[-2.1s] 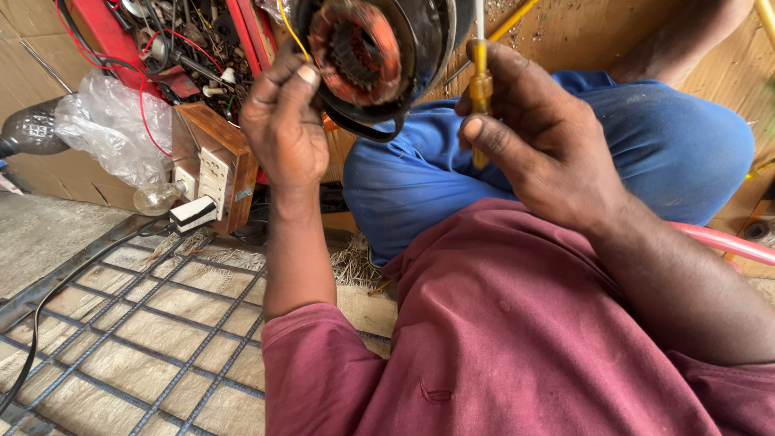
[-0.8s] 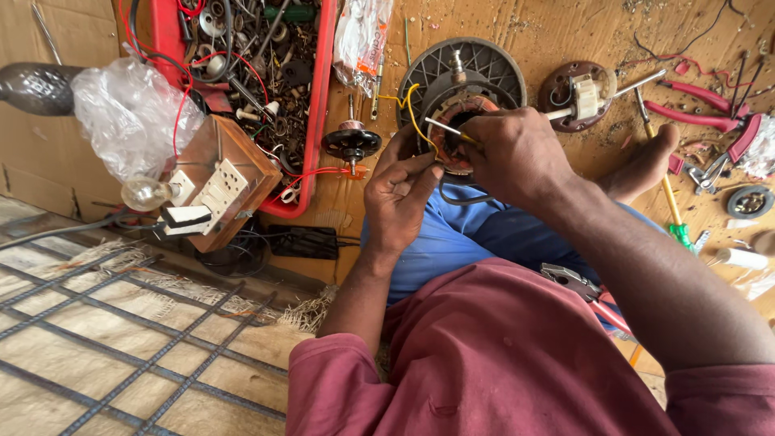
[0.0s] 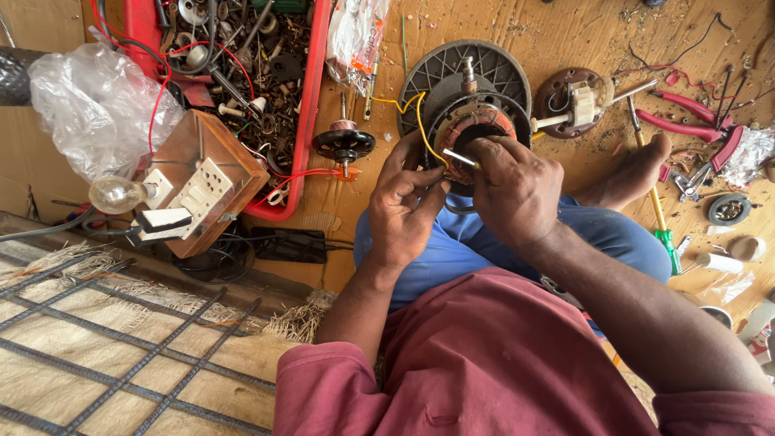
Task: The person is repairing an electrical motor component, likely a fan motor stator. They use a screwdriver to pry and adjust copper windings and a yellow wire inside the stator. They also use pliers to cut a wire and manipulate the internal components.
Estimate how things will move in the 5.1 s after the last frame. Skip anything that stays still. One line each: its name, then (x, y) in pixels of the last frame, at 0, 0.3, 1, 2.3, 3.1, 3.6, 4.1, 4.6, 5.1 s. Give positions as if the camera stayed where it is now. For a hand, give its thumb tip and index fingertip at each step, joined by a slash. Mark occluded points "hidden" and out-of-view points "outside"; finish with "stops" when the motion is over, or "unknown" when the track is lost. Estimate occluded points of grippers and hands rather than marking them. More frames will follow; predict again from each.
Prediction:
copper-wound stator in black housing with yellow wire: (472, 137) (471, 143) (457, 157) (470, 140) (470, 140) (472, 135) (465, 138) (459, 143) (477, 147)
yellow-handled screwdriver: (470, 163) (466, 174) (527, 174) (531, 147) (530, 138) (531, 136) (526, 134) (527, 153) (528, 161)
left hand: (446, 185)/(446, 177) (437, 194)/(438, 187) (420, 198)/(419, 191) (435, 177)/(442, 171) (459, 181)/(436, 176) (465, 180)/(435, 182) (435, 209)/(428, 176) (470, 85)/(438, 116) (504, 186)/(446, 117)
right hand: (477, 163)/(468, 147) (469, 169)/(462, 150) (483, 189)/(510, 129) (500, 165)/(530, 105) (502, 158)/(524, 99) (503, 155)/(525, 102) (496, 156)/(513, 112) (492, 172)/(504, 161) (497, 196)/(495, 166)

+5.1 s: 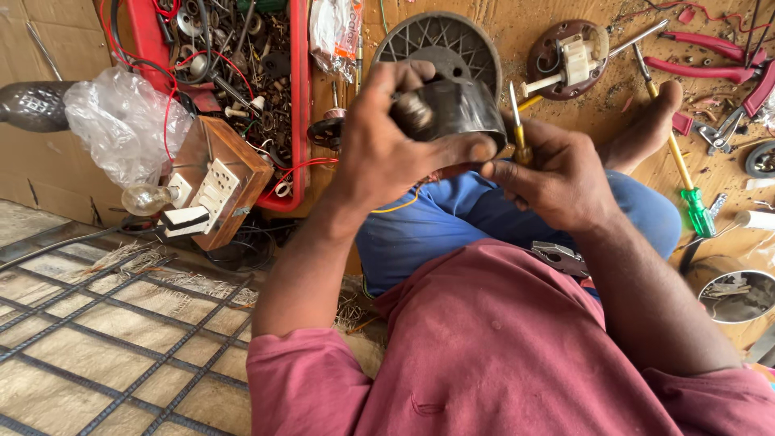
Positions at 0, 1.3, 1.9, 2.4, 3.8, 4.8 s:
copper-wound stator in black housing with yellow wire: (451, 121) (413, 81) (412, 82) (416, 82) (356, 89) (384, 112)
yellow-handled screwdriver: (518, 128) (445, 172) (484, 141) (466, 154) (421, 139) (445, 143)
left hand: (478, 158)/(420, 94) (443, 120)/(387, 101) (441, 117)/(383, 104) (450, 118)/(389, 101) (321, 80)/(331, 64) (390, 128)/(340, 95)
right hand: (488, 168)/(486, 137) (433, 180)/(429, 136) (468, 172)/(486, 116) (467, 170)/(465, 141) (434, 159)/(424, 129) (453, 167)/(449, 133)

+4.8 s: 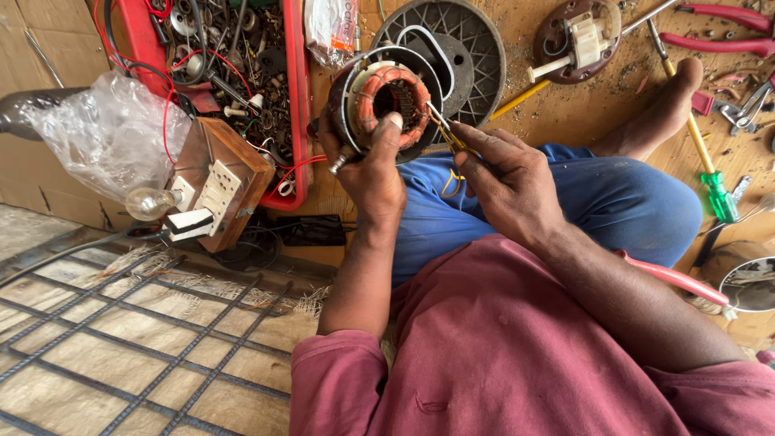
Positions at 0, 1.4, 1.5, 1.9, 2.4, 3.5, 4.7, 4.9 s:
copper-wound stator in black housing with yellow wire: (385, 105) (399, 95) (398, 97) (393, 98) (388, 92) (393, 81) (416, 73) (415, 72)
yellow-handled screwdriver: (449, 134) (453, 121) (455, 124) (458, 128) (470, 126) (575, 134) (571, 131) (570, 131)
left hand: (391, 122)/(339, 89) (406, 107)/(343, 80) (405, 109)/(343, 77) (400, 112)/(342, 75) (390, 105)/(347, 71) (327, 102)/(341, 68) (390, 90)/(351, 43) (383, 93)/(351, 48)
right hand: (458, 160)/(453, 124) (465, 136)/(457, 112) (468, 138)/(460, 115) (470, 140)/(461, 118) (484, 135)/(473, 112) (573, 121)/(561, 97) (568, 120)/(556, 92) (566, 122)/(554, 91)

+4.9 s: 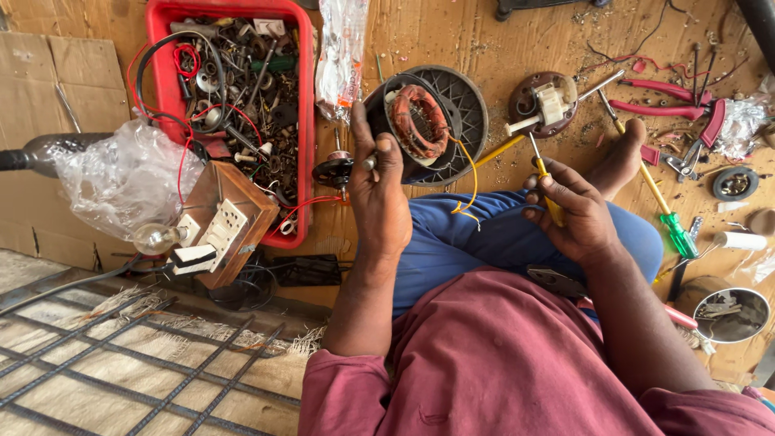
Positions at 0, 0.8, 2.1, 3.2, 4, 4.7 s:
copper-wound stator in black housing with yellow wire: (412, 125) (397, 126) (383, 134) (376, 143) (367, 144) (423, 140)
yellow-handled screwdriver: (545, 177) (546, 176) (540, 171) (541, 172) (557, 155) (503, 152)
large pliers with pink-red handles: (579, 294) (579, 294) (579, 294) (579, 294) (579, 294) (614, 289)
left hand: (385, 140)/(357, 105) (371, 133)/(340, 99) (342, 141)/(340, 115) (353, 144)/(345, 126) (346, 138)/(340, 118) (383, 115)/(406, 108)
right hand: (541, 169)/(529, 144) (537, 175)/(526, 151) (542, 179)/(529, 158) (540, 177)/(526, 157) (549, 149)/(562, 125) (658, 344)/(652, 331)

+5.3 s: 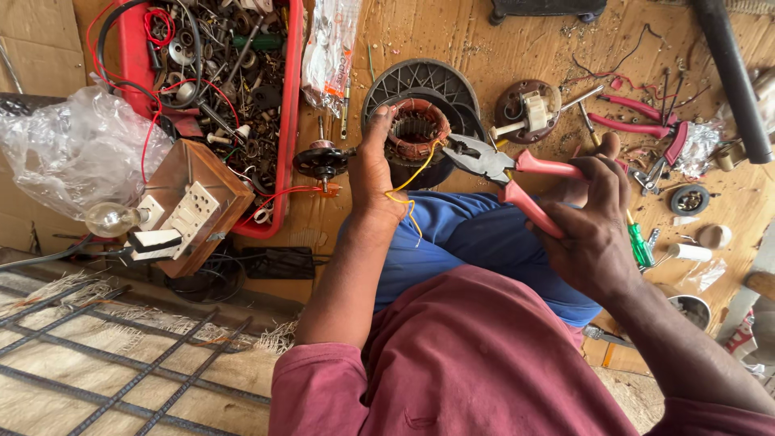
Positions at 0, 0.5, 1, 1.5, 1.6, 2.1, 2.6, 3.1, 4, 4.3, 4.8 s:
large pliers with pink-red handles: (509, 173) (514, 177) (515, 179) (516, 189) (514, 187) (512, 182) (508, 178) (503, 185) (514, 172) (554, 207) (574, 281)
left hand: (380, 110)/(395, 104) (387, 110)/(400, 105) (388, 111)/(399, 103) (390, 116)/(397, 106) (389, 115)/(397, 105) (382, 111)/(391, 102) (380, 106)/(390, 98) (379, 102)/(391, 93) (384, 94)/(398, 84) (379, 99)/(395, 88) (374, 108)/(387, 99)
right hand: (534, 226)/(535, 203) (560, 221)/(546, 202) (572, 223)/(555, 217) (554, 229)/(530, 220) (554, 230)/(533, 223) (553, 227)/(539, 226) (562, 228)/(546, 232) (538, 232)/(528, 206) (582, 225)/(563, 221) (603, 261)/(586, 237) (615, 336)/(612, 330)

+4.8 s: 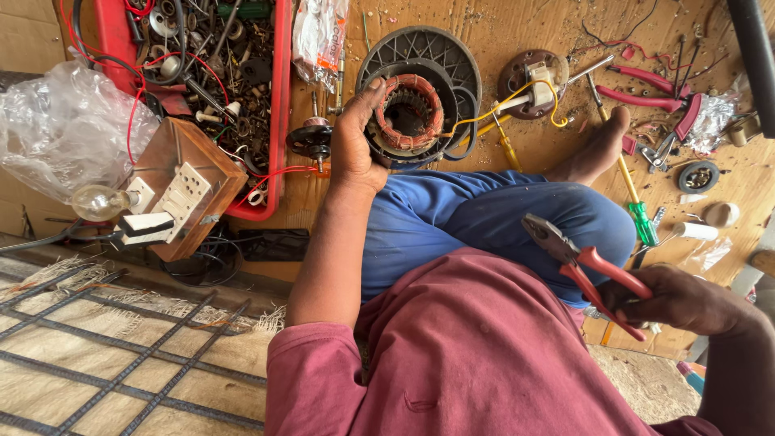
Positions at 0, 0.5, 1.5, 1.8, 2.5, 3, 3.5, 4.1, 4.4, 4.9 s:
copper-wound stator in black housing with yellow wire: (408, 115) (407, 117) (411, 124) (419, 125) (432, 114) (433, 107) (432, 106) stops
yellow-handled screwdriver: (507, 148) (507, 148) (507, 148) (498, 116) (495, 125) (469, 181) (427, 172) (399, 173) (393, 168) (382, 171)
left hand: (370, 82)/(384, 73) (371, 88)/(383, 80) (376, 92)/(387, 83) (383, 94)/(396, 88) (394, 84)/(408, 75) (392, 78)/(410, 65) (389, 73)/(405, 60) (395, 60)/(409, 54) (394, 62)/(411, 57) (392, 61)/(410, 64)
right hand: (614, 315)/(612, 309) (596, 306)/(599, 299) (500, 166)/(491, 136) (471, 153)/(484, 138) (492, 141)/(500, 127) (528, 194)/(523, 172) (490, 176)/(483, 158) (476, 172)/(464, 149) (475, 176)/(463, 149) (472, 172)/(456, 151)

